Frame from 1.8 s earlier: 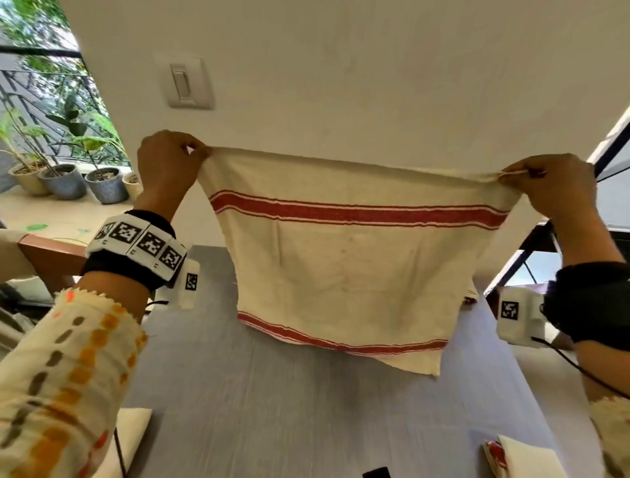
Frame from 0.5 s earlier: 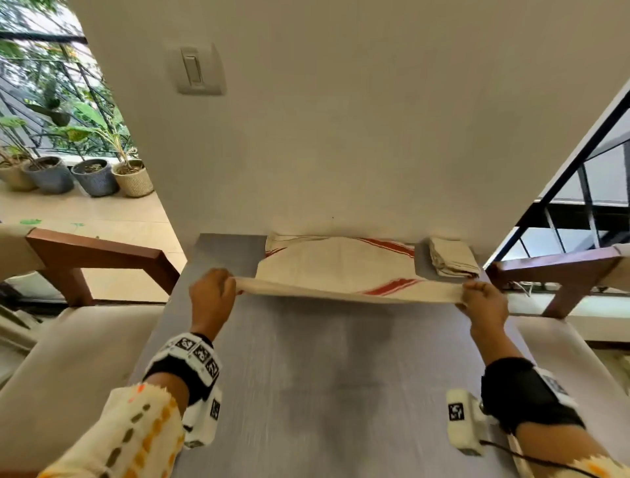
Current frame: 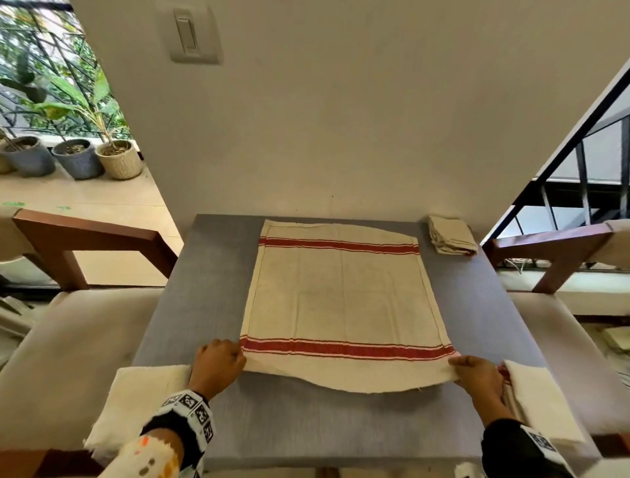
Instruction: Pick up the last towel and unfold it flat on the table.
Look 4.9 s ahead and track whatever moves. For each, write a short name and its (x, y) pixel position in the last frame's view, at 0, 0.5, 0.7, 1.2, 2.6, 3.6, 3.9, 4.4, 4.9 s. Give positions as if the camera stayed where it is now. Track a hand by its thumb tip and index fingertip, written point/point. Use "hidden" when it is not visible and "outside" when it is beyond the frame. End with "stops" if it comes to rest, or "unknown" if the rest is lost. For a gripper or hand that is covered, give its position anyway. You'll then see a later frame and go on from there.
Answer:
left hand: (240, 349)/(239, 360) (245, 315)/(236, 337) (255, 282)/(253, 291) (285, 241)/(281, 232) (301, 239)/(294, 228) (277, 280)/(262, 268) (315, 302)/(302, 285) (268, 326)/(251, 310) (302, 368)/(299, 346)
right hand: (456, 369)/(451, 365) (444, 343)/(441, 348) (435, 299)/(433, 308) (411, 244)/(422, 248) (369, 237)/(374, 226) (395, 275)/(405, 264) (340, 311)/(348, 292) (410, 323)/(421, 308) (354, 372)/(357, 348)

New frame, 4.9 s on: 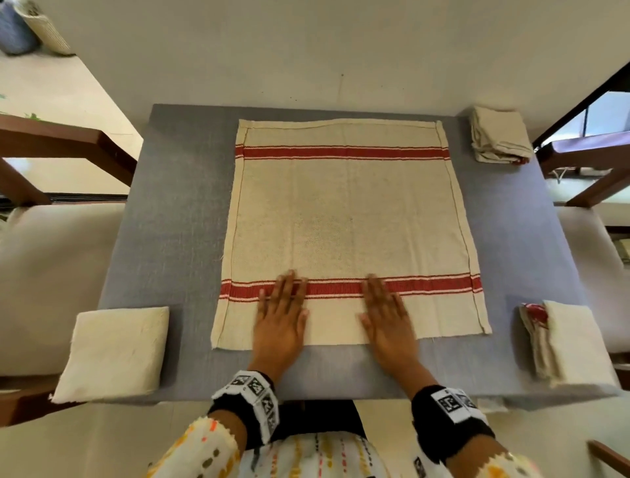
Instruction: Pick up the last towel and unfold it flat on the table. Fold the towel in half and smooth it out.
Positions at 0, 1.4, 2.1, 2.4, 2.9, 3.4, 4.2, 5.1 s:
cream towel with red stripes: (348, 219) (351, 222) (349, 190) (348, 182) (342, 184) (345, 176) stops
left hand: (302, 307)/(298, 280) (264, 275)/(254, 264) (240, 145)/(241, 139) (234, 119)/(232, 124) (236, 121)/(234, 126) (234, 108)/(220, 112) (284, 147)/(263, 131) (283, 183)/(266, 166)
right hand: (363, 311)/(368, 282) (503, 274)/(498, 257) (483, 148)/(484, 146) (462, 122)/(462, 127) (439, 120)/(442, 128) (435, 119)/(448, 116) (404, 138)/(411, 125) (394, 187)/(399, 164)

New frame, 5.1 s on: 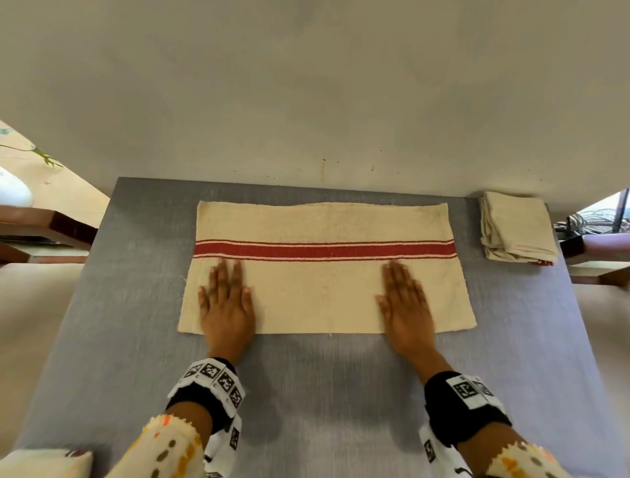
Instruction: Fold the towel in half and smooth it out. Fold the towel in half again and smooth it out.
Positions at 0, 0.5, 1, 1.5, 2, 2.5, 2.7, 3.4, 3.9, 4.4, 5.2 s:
cream towel with red stripes: (327, 268) (327, 268) (332, 306) (328, 304) (332, 306) (322, 314) (301, 313) (261, 300) stops
left hand: (246, 290)/(231, 263) (230, 299)/(224, 270) (224, 310)/(221, 309) (370, 239)/(384, 220) (441, 249)/(420, 220) (364, 211)/(360, 210) (326, 211)/(329, 210) (200, 224)/(192, 225) (184, 240)/(185, 238) (193, 244)/(196, 221) (222, 276)/(214, 244)
right hand: (381, 296)/(389, 264) (446, 309)/(471, 303) (468, 319)/(476, 322) (459, 321)/(459, 309) (428, 314)/(424, 296) (386, 321)/(397, 314) (354, 328)/(364, 319) (205, 341)/(213, 326) (182, 357)/(189, 334) (260, 276)/(256, 264) (262, 280)/(278, 249)

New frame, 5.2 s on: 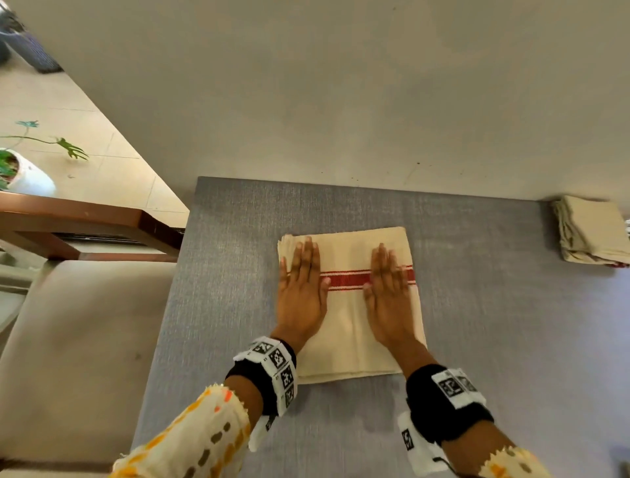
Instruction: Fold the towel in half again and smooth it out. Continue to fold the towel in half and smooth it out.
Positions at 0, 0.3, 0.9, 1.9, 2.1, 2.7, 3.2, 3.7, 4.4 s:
cream towel with red stripes: (348, 304) (348, 304) (348, 304) (381, 328) (389, 334) (391, 299) (389, 305) stops
left hand: (324, 276)/(311, 246) (329, 329)/(318, 297) (300, 361)/(308, 319) (325, 373)/(336, 359) (342, 370)/(345, 344) (330, 312)/(333, 313) (328, 310)/(326, 315) (329, 303)/(316, 312) (345, 298)/(332, 274)
right hand: (366, 281)/(377, 250) (344, 328)/(350, 297) (425, 335)/(434, 328) (460, 353)/(440, 340) (463, 358)/(451, 352) (454, 301)/(457, 322) (448, 313)/(447, 318) (456, 305)/(453, 315) (450, 294)/(450, 280)

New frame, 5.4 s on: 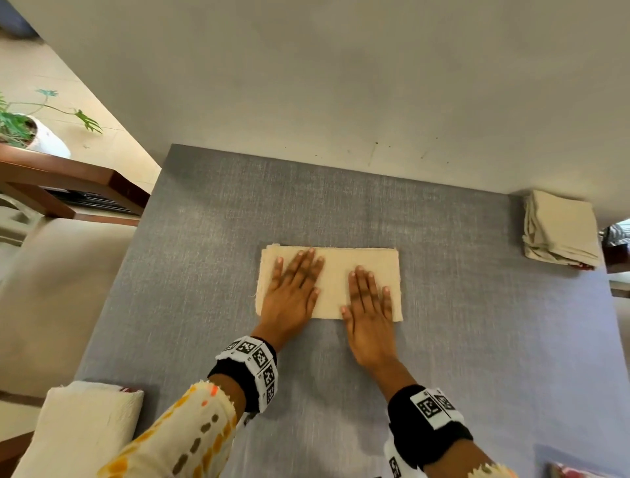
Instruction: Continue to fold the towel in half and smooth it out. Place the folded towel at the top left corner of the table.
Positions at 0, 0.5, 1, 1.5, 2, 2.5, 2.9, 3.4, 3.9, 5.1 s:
cream towel with red stripes: (331, 283) (331, 283) (354, 281) (379, 274) (403, 254) (382, 317) (384, 292) (376, 301) (385, 317) (381, 312)
left hand: (317, 284)/(317, 258) (318, 262)/(314, 239) (338, 242)/(329, 214) (369, 232)/(380, 233) (382, 250)/(389, 241) (355, 341)/(356, 333) (362, 298)/(351, 291) (352, 280)/(344, 296) (370, 297)/(352, 288) (374, 299)/(356, 267)
right hand: (345, 302)/(355, 273) (378, 304)/(405, 294) (394, 277)/(405, 267) (400, 289)/(405, 259) (430, 249)/(423, 258) (398, 344)/(404, 330) (406, 309)/(410, 318) (407, 292)/(412, 302) (397, 289)/(399, 276) (402, 315)/(425, 298)

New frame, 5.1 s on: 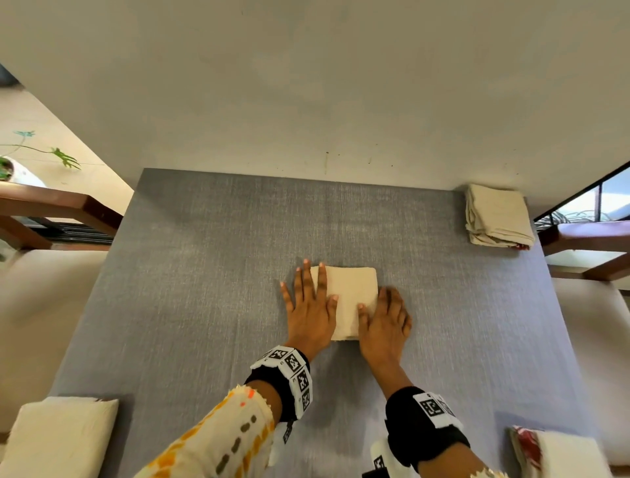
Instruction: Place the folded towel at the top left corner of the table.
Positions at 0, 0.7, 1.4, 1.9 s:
cream towel with red stripes: (345, 303) (315, 283) (182, 208) (160, 191)
left hand: (334, 289)/(317, 263) (288, 265)/(287, 260) (138, 191)/(139, 196) (120, 175)/(122, 182)
right hand: (361, 302)/(384, 287) (324, 284)/(330, 271) (203, 212)/(206, 208) (174, 194)/(181, 193)

